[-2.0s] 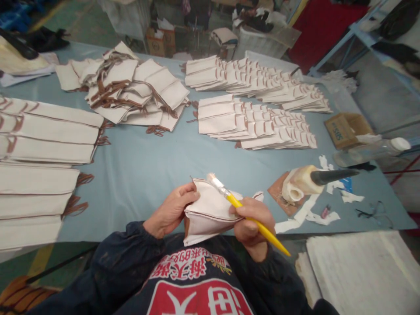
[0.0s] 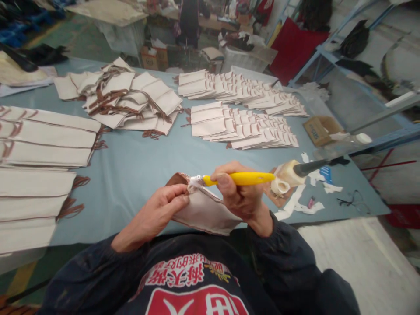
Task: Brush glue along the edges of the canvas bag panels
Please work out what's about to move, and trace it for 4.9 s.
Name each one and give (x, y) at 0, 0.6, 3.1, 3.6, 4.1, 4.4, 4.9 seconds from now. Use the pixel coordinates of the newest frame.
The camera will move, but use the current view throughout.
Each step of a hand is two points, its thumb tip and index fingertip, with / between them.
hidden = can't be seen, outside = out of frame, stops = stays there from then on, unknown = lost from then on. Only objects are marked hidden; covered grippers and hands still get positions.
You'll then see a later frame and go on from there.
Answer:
yellow-handled glue brush: (231, 179) (246, 187) (301, 196) (297, 192) (289, 199) (301, 199) (234, 175)
cream canvas bag with brown trim: (205, 208) (217, 213) hidden hidden (194, 196) (201, 198) (202, 191)
left hand: (197, 199)/(196, 204) (209, 207)/(209, 203) unknown
right hand: (219, 179)/(213, 185) (238, 183)/(227, 188) (297, 190)/(297, 192) (292, 190)/(293, 189) (291, 201)/(291, 199) (305, 193)/(297, 196) (236, 170)/(225, 176)

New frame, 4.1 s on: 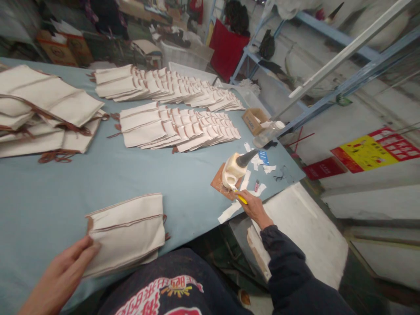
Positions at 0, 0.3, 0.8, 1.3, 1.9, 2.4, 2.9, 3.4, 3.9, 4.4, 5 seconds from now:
yellow-handled glue brush: (238, 195) (243, 195) (120, 223) (68, 242) (95, 237) (131, 224) (87, 256) (117, 227) (108, 244) (128, 198) (114, 190)
cream canvas bag with brown trim: (126, 233) (128, 238) (99, 246) (65, 270) (76, 277) (58, 259) (54, 245) (59, 238) (65, 243) (56, 249) (59, 273)
left hand: (108, 234)/(113, 243) (104, 244)/(116, 236) (73, 255)/(97, 240) (26, 271)/(72, 253) (37, 282)/(80, 253) (40, 281)/(39, 305) (28, 281)/(54, 286) (48, 275)/(73, 264) (51, 275)/(81, 261) (39, 286)/(51, 295) outside/(54, 308)
right hand: (239, 198)/(239, 195) (244, 190)/(241, 192) (118, 216)/(112, 225) (68, 240)/(59, 241) (94, 238)/(85, 239) (138, 208)/(136, 218) (88, 230)/(94, 250) (114, 212)/(116, 229) (108, 221)/(112, 239) (133, 188)/(130, 194) (109, 188)/(109, 186)

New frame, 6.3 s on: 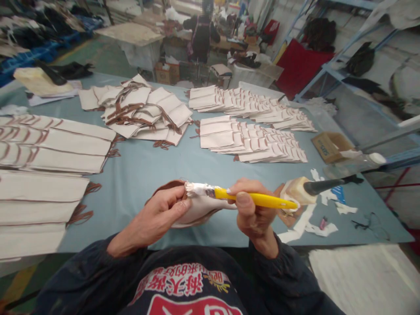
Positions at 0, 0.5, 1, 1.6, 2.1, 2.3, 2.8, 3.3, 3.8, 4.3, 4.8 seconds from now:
yellow-handled glue brush: (240, 197) (242, 198) (247, 203) (236, 197) (271, 183) (250, 193) (235, 200) (245, 200) (231, 205) (243, 197) (228, 185)
cream canvas bag with brown trim: (197, 206) (200, 211) (204, 217) (203, 216) (194, 198) (193, 195) (190, 193) (195, 190) (195, 189) (193, 191) (198, 211)
right hand: (238, 194)/(229, 196) (242, 201)/(229, 202) (250, 202)/(234, 202) (236, 198)/(226, 195) (277, 175)/(265, 181) (256, 181)/(244, 190) (240, 186)/(230, 200) (244, 191)/(233, 201) (239, 191)/(227, 201) (253, 190)/(239, 197) (228, 186)/(222, 182)

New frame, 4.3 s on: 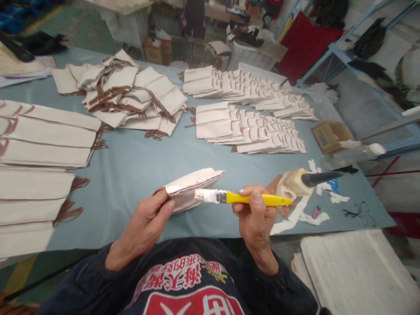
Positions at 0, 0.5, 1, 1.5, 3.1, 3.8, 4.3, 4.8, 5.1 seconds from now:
yellow-handled glue brush: (243, 199) (226, 183) (248, 204) (253, 182) hidden (287, 194) (303, 254) (283, 282) (284, 232)
cream canvas bag with brown trim: (187, 190) (193, 214) (216, 215) (218, 229) hidden (238, 236) (215, 233) (197, 205) (176, 196)
left hand: (175, 200)/(184, 200) (188, 215)/(198, 209) (178, 170)/(194, 172) (206, 177)/(201, 193) (151, 211)/(151, 182) (225, 239)/(224, 232) (208, 226)/(202, 224) (186, 228)/(188, 245) (180, 224)/(187, 225)
right hand: (254, 191)/(239, 198) (226, 185)/(219, 180) (251, 213)/(235, 206) (273, 170)/(252, 179) unknown

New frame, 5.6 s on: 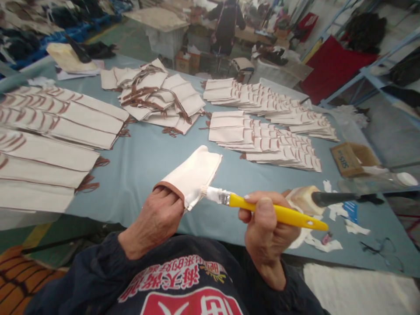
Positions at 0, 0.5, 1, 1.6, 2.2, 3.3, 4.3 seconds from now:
yellow-handled glue brush: (261, 208) (247, 207) (264, 184) (234, 183) (206, 179) (203, 174) (193, 185)
cream canvas bag with brown trim: (190, 177) (192, 171) (201, 180) (181, 173) (175, 155) (173, 163) (174, 162)
left hand: (181, 202)/(188, 205) (182, 197)/(191, 198) (191, 183)/(199, 184) (165, 161)/(174, 156) (166, 153)/(173, 142) (150, 158)/(163, 149) (148, 164)/(160, 152)
right hand: (254, 204)/(239, 209) (249, 198)/(234, 203) (278, 180)/(258, 183) (243, 176)/(230, 182) (200, 175)/(194, 179) (209, 169)/(200, 175) (203, 179)/(194, 185)

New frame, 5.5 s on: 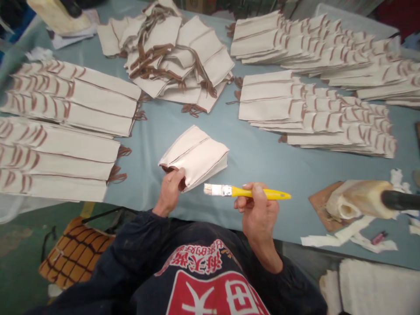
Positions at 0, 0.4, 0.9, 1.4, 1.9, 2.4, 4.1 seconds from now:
yellow-handled glue brush: (247, 192) (252, 202) (261, 206) (255, 205) (271, 204) (303, 233) hidden
cream canvas bag with brown trim: (196, 157) (208, 172) (211, 173) (221, 176) (219, 178) (213, 175) hidden
left hand: (184, 169)/(182, 179) (203, 182)/(200, 202) (204, 174)/(203, 188) (195, 173)/(207, 167) (191, 175)/(203, 164) (180, 174)/(196, 160) unknown
right hand: (256, 184)/(244, 189) (253, 193)/(242, 200) (268, 196)/(253, 203) (270, 194)/(253, 201) (283, 194)/(265, 200) (319, 221)/(296, 227) unknown

